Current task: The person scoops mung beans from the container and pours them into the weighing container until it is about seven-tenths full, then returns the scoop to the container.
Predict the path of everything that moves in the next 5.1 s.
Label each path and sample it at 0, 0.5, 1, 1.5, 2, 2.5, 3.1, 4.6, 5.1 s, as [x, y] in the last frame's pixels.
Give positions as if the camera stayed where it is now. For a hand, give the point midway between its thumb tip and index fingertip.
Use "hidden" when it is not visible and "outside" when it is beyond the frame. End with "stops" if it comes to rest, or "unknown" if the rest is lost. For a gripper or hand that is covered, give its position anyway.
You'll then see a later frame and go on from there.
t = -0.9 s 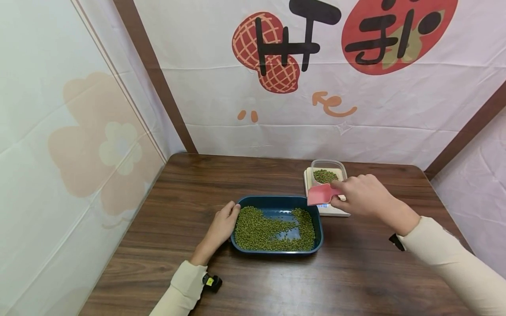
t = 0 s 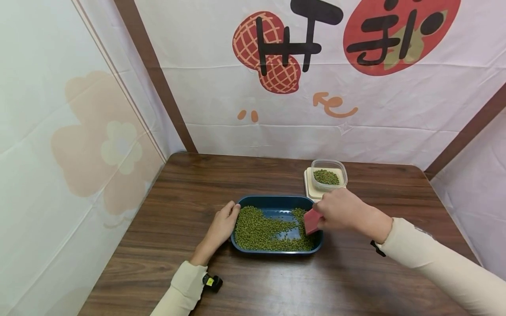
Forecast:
pink plastic scoop: [313, 220] [310, 231] [307, 234] [301, 234] [294, 234] [285, 234] [276, 233] [259, 232] [258, 231]
right hand: [315, 217] [311, 226] [309, 230] [302, 232] [296, 233] [286, 234] [276, 233] [251, 233] [253, 234]

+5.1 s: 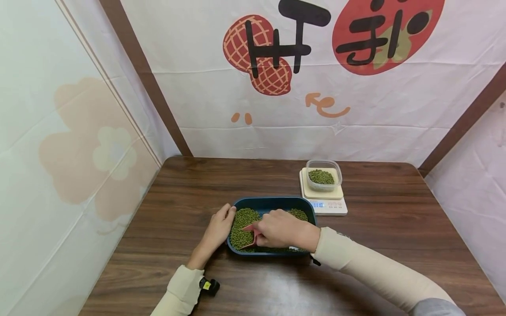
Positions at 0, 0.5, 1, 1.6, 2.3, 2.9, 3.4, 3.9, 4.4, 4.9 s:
pink plastic scoop: [253, 233] [253, 233] [251, 230] [256, 227] [264, 221] [275, 214] [283, 209] [293, 205] [306, 202] [321, 195]
right hand: [249, 236] [250, 235] [255, 231] [263, 227] [273, 222] [285, 216] [294, 213] [303, 210] [312, 205] [327, 199]

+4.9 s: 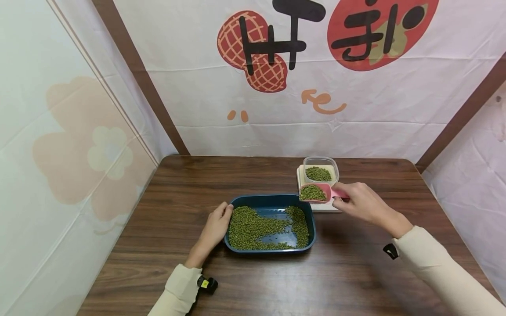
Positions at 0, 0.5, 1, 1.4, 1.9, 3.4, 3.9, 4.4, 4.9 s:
pink plastic scoop: [318, 192] [323, 183] [327, 174] [331, 171] [335, 169] stops
right hand: [324, 196] [329, 188] [333, 181] [337, 177] [340, 175] stops

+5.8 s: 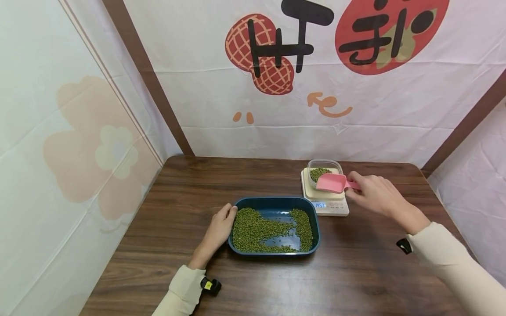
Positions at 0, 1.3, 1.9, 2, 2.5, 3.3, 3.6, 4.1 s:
pink plastic scoop: [334, 183] [310, 210] [306, 217] [306, 218] [301, 220] [295, 222] [292, 221] [286, 222]
right hand: [338, 187] [313, 210] [309, 216] [308, 217] [303, 218] [295, 220] [292, 220] [287, 221]

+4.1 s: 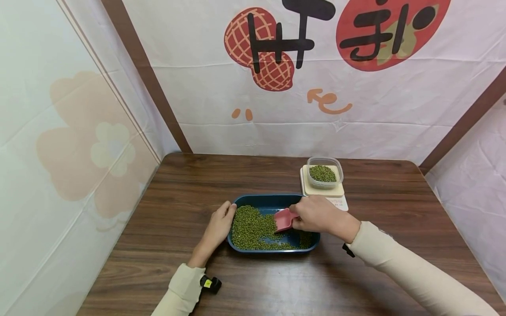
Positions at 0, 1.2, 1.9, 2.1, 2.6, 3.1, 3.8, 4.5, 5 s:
pink plastic scoop: [285, 219] [273, 220] [265, 220] [264, 220] [259, 220] [254, 220] [251, 220] [251, 220] [255, 217]
right hand: [287, 219] [273, 221] [265, 221] [264, 221] [259, 222] [249, 222] [248, 222] [253, 221] [261, 217]

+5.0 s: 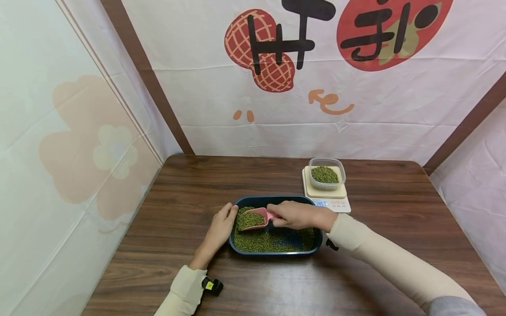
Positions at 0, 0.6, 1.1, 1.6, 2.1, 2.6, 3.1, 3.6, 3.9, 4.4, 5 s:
pink plastic scoop: [256, 219] [265, 214] [272, 212] [280, 210] [287, 208] [297, 206] [308, 201] [315, 193] [319, 190] [324, 183] [334, 176]
right hand: [262, 219] [272, 216] [281, 214] [291, 213] [298, 211] [307, 210] [313, 204] [319, 196] [324, 193] [330, 187] [339, 181]

